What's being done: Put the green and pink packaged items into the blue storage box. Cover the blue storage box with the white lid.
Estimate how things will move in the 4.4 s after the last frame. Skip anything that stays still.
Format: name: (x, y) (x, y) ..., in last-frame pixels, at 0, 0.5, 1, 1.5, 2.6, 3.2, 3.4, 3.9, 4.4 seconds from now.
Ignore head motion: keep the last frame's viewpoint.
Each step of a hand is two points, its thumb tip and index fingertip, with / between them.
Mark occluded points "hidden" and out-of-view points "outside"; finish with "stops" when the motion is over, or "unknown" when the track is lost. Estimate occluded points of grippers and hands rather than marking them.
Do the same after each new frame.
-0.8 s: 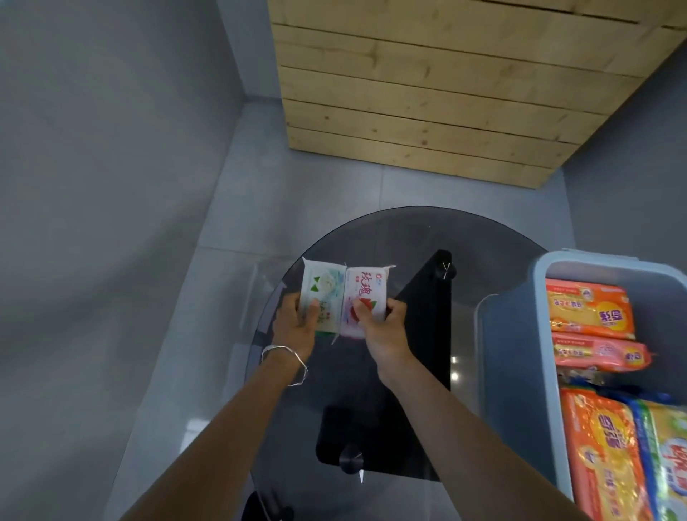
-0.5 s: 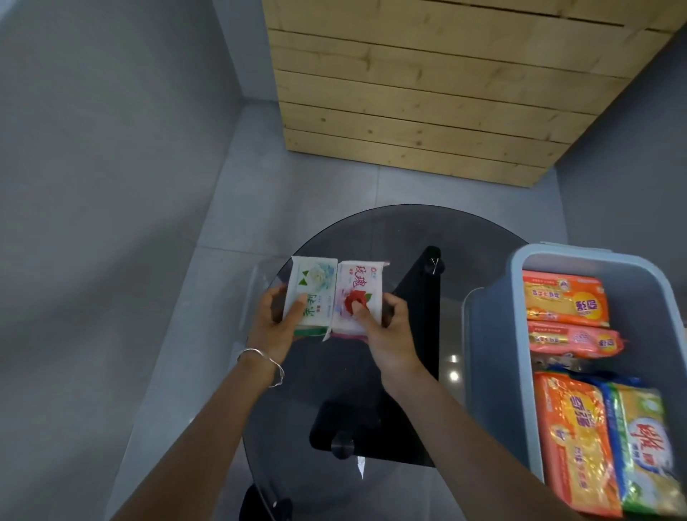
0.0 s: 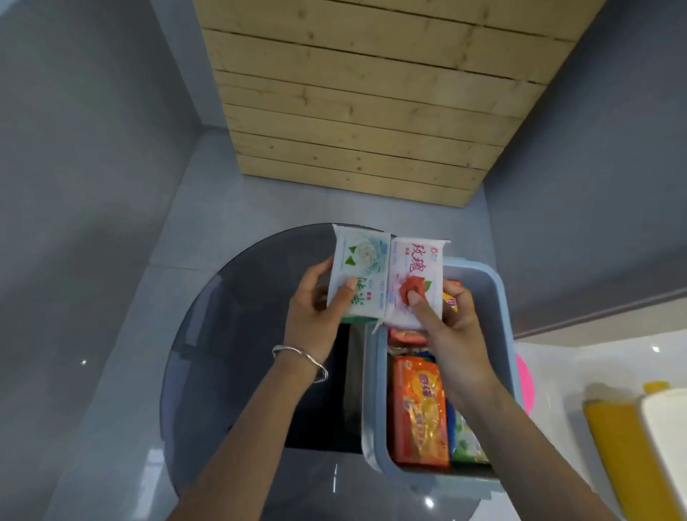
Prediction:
green and white soap pack: (359, 274) (411, 300) (412, 310) (247, 298) stops
pink rose soap pack: (415, 283) (459, 308) (460, 314) (295, 301) stops
blue storage box: (438, 371) (438, 371) (438, 371) (445, 372) (265, 358) stops
white lid with gray handle: hidden hidden hidden hidden (417, 383) (417, 383) (417, 383) (423, 387) (478, 359)
left hand: (356, 280)/(345, 258) (403, 303)/(395, 289) (408, 311)/(392, 272) (408, 317)/(394, 316) (234, 307)/(224, 302) (283, 302)/(267, 272) (387, 335)/(372, 301) (398, 381)/(365, 359) (431, 335)/(434, 320)
right hand: (409, 294)/(425, 283) (464, 316)/(472, 307) (456, 329)/(478, 292) (485, 338)/(482, 315) (302, 325)/(316, 294) (388, 331)/(391, 304) (463, 365)/(462, 336) (464, 406)/(465, 376) (512, 357)/(528, 322)

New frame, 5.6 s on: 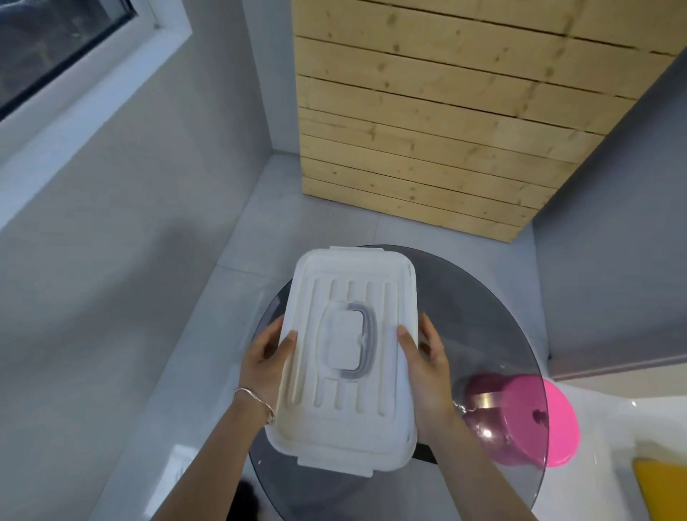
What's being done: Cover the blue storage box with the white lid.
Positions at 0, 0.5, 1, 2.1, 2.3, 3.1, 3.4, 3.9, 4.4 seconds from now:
white lid with gray handle: (347, 354) (344, 349) (372, 352) (447, 330) (447, 330) (443, 336) (444, 336) (446, 333) (434, 318)
left hand: (293, 333)/(296, 317) (295, 326)/(298, 330) (320, 346)/(324, 367) (399, 317)/(366, 308) (398, 317)/(372, 306) (370, 321)/(361, 325) (367, 314)/(352, 298) (398, 333)/(370, 288) (406, 361)/(389, 294)
right hand: (399, 326)/(416, 310) (391, 328)/(395, 324) (429, 379)/(438, 375) (523, 364)/(540, 357) (526, 363)/(541, 356) (406, 323)/(409, 291) (408, 324)/(410, 291) (441, 363)/(458, 325) (466, 382)/(491, 329)

